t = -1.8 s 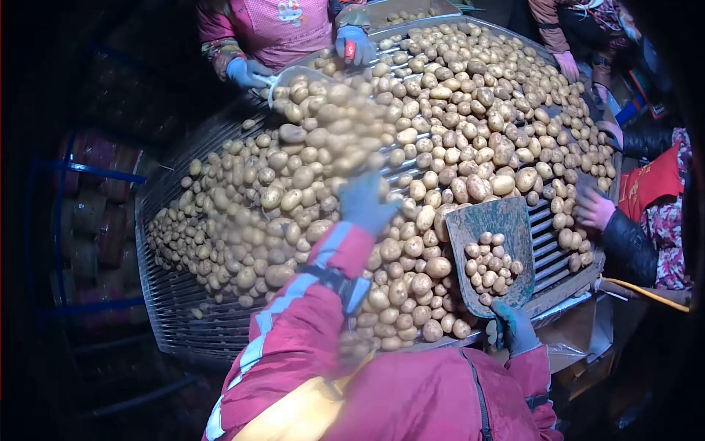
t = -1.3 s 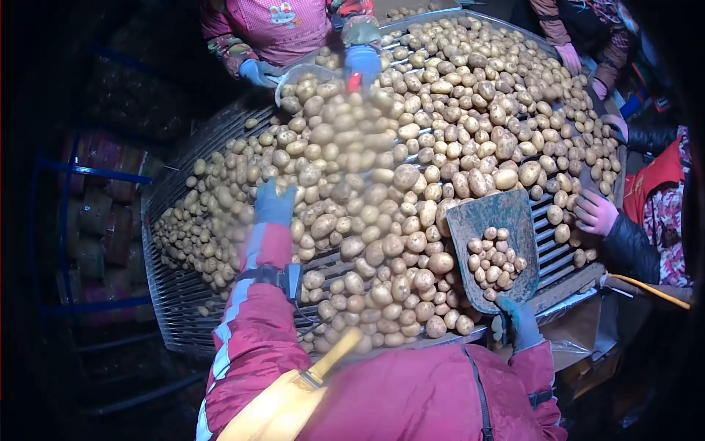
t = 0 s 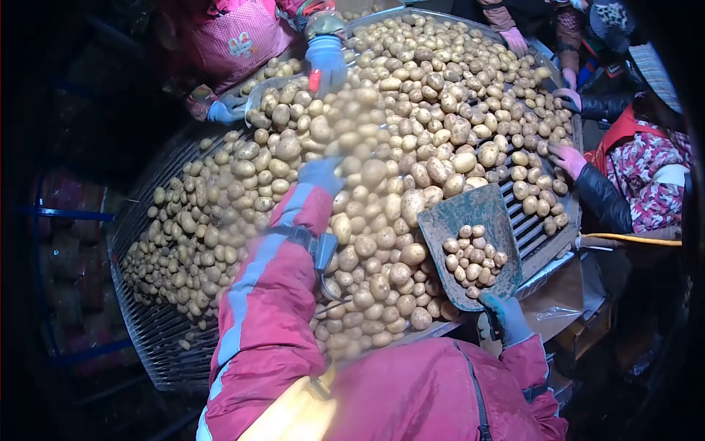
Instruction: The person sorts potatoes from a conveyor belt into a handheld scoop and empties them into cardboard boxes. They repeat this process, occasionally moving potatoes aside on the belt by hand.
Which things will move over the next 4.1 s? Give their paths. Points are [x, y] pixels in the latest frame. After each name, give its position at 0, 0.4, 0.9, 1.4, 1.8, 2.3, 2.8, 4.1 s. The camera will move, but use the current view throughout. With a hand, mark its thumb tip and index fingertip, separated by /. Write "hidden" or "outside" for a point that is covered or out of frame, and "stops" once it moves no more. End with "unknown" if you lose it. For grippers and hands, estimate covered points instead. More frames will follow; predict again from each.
green scoop with small potatoes: [470, 246] [470, 264] [477, 286] [498, 295] [526, 328] [535, 368] [539, 379] [443, 311]
large yellow potato: hidden [340, 180] [369, 148] [386, 174] [518, 276] [593, 353] hidden hidden
left hand: [340, 177]/[336, 161] [346, 181]/[348, 163] [372, 159]/[374, 139] [386, 166]/[392, 158] [523, 265]/[528, 260] [600, 349]/[597, 350] [588, 391]/[590, 389] outside
right hand: [485, 294]/[480, 310] [482, 313]/[478, 326] [479, 337]/[473, 351] [498, 344]/[489, 355] [517, 367]/[505, 374] [518, 398]/[513, 391] [526, 403]/[520, 399] [458, 358]/[452, 359]

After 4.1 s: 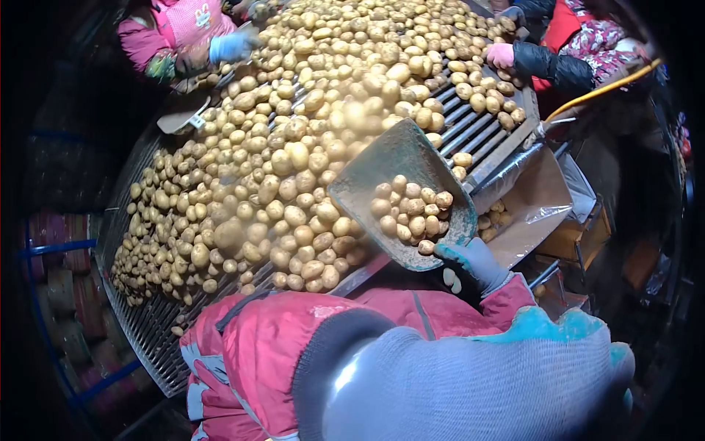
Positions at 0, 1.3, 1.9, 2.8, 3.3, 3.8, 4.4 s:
green scoop with small potatoes: [404, 196] [416, 183] [468, 193] [495, 216] [513, 255] [507, 224] [460, 180]
pair of large potatoes: hidden [284, 145] [397, 57] [483, 143] [565, 233] hidden hidden
left hand: outside/[556, 424] [287, 143]/[289, 145] [396, 57]/[398, 56] [493, 118]/[498, 125] [579, 222]/[574, 221] [429, 91]/[414, 84] [366, 145]/[361, 134]
right hand: [438, 247]/[434, 255] [446, 233]/[446, 243] [485, 243]/[480, 259] [502, 257]/[496, 279] [515, 281]/[505, 280] [515, 270]/[509, 283] [483, 229]/[481, 244]

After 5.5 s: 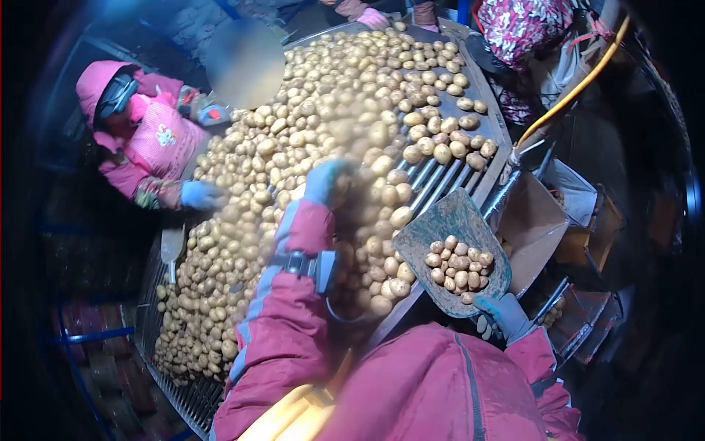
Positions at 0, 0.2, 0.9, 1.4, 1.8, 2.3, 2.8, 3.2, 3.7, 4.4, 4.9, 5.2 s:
green scoop with small potatoes: [454, 252] [466, 256] [489, 275] [532, 322] [492, 269] [467, 255] [457, 256] [452, 253] [451, 254] [461, 259] [472, 245] [465, 259]
pair of large potatoes: [348, 179] [376, 128] [464, 172] [595, 332] hidden hidden hidden hidden hidden hidden hidden hidden
pair of large potatoes: hidden hidden hidden hidden hidden hidden [357, 149] [302, 219] [295, 241] [423, 227] [601, 325] hidden
left hand: [344, 163]/[353, 165] [373, 127]/[371, 122] [445, 163]/[450, 162] [601, 303]/[599, 286] [487, 215]/[488, 219] [316, 126]/[314, 117] [344, 130]/[347, 123] [276, 206]/[294, 191] [293, 219]/[298, 213] [405, 208]/[419, 199] [578, 297]/[576, 284] [488, 203]/[484, 201]
right hand: [477, 297]/[478, 317] [485, 303]/[486, 322] [501, 315]/[502, 334] [532, 338]/[522, 340] [504, 313]/[500, 321] [479, 294]/[481, 320] [474, 299]/[473, 319] [474, 292]/[478, 309] [472, 295]/[473, 304] [473, 300]/[471, 314] [478, 301]/[476, 313] [480, 297]/[478, 310]

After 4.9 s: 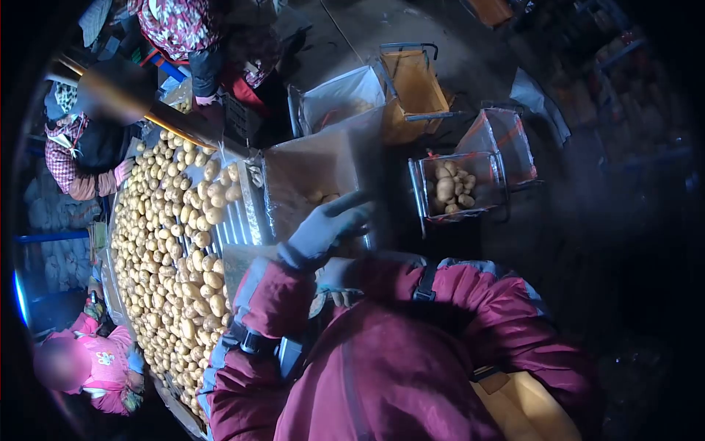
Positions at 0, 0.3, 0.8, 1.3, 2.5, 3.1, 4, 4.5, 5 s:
green scoop with small potatoes: [259, 270] [266, 284] [262, 285] [268, 281] [256, 275] [230, 274] [367, 262] [318, 282] [259, 339]
large oval potato: hidden hidden hidden [176, 308] [179, 340] [193, 324] hidden hidden hidden
left hand: [361, 214]/[366, 193] [211, 255]/[224, 244] [180, 318]/[179, 312] [167, 312]/[170, 300] [192, 341]/[190, 334] [195, 327]/[185, 322] [414, 185]/[412, 166] [252, 349]/[251, 338] [277, 439]/outside
right hand: [311, 295]/[328, 299] [304, 295]/[321, 299] [299, 298]/[318, 303] [304, 294]/[327, 303] [293, 290]/[314, 298] [262, 290]/[281, 300] [396, 292]/[410, 301] [365, 294]/[381, 297] [294, 344]/[309, 340]

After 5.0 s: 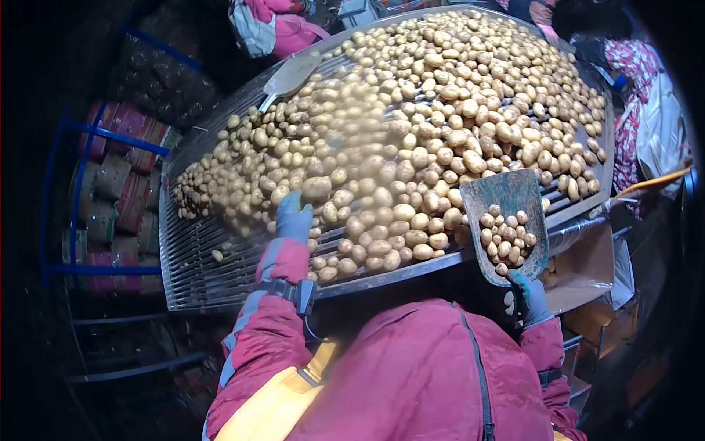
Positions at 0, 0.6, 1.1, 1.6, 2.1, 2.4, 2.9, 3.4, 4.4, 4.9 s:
green scoop with small potatoes: [504, 226] [465, 209] [472, 227] [487, 243] [519, 305] [540, 325] [501, 248] [459, 230] [441, 214] [481, 251]
large oblong potatoes: [316, 189] [356, 177] [397, 165] [394, 167] [599, 322] [576, 410] hidden hidden hidden hidden
large round potato: hidden hidden hidden hidden hidden hidden hidden [278, 197] [286, 198] [437, 212]
left hand: [309, 206]/[299, 191] [364, 192]/[353, 171] [406, 170]/[407, 172] [384, 165]/[397, 157] [600, 335]/[592, 330] [594, 351]/[594, 341] [457, 231]/[460, 227] [274, 205]/[271, 199] [299, 205]/[287, 183] [430, 199]/[442, 190]
right hand: [511, 270]/[508, 282] [476, 255]/[474, 263] [480, 274]/[478, 272] [491, 289]/[489, 288] [513, 334]/[513, 324] [528, 350]/[514, 356] [501, 296]/[494, 303] [463, 276]/[461, 281] [449, 267]/[446, 268] [478, 299]/[471, 316]

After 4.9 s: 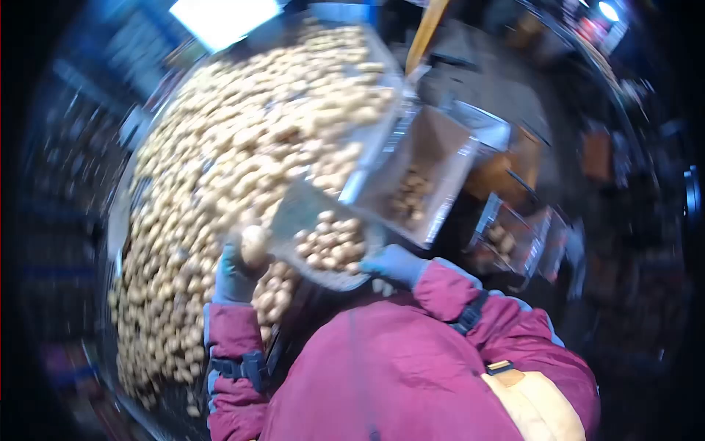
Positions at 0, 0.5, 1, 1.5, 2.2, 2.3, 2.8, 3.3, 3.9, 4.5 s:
green scoop with small potatoes: [324, 234] [411, 238] [369, 210] [297, 214] [276, 230] [275, 231] [270, 226] [259, 229] [286, 200] [262, 204]
large round potato: [254, 244] [537, 230] hidden hidden hidden hidden hidden hidden hidden hidden
left hand: [242, 240]/[251, 223] [508, 205]/[501, 182] [215, 234]/[205, 228] [228, 269]/[208, 263] [206, 282]/[184, 274] [223, 281]/[203, 268] [230, 347]/[224, 342] [208, 320]/[202, 316] [214, 218]/[193, 199] [182, 244]/[178, 237]
right hand: [359, 268]/[373, 283] [422, 271]/[430, 285] [401, 245]/[402, 259] [333, 242]/[341, 251] [308, 254]/[312, 260] [308, 256]/[312, 260] [305, 248]/[310, 254] [292, 252]/[294, 250] [314, 229]/[319, 237] [290, 233]/[296, 242]

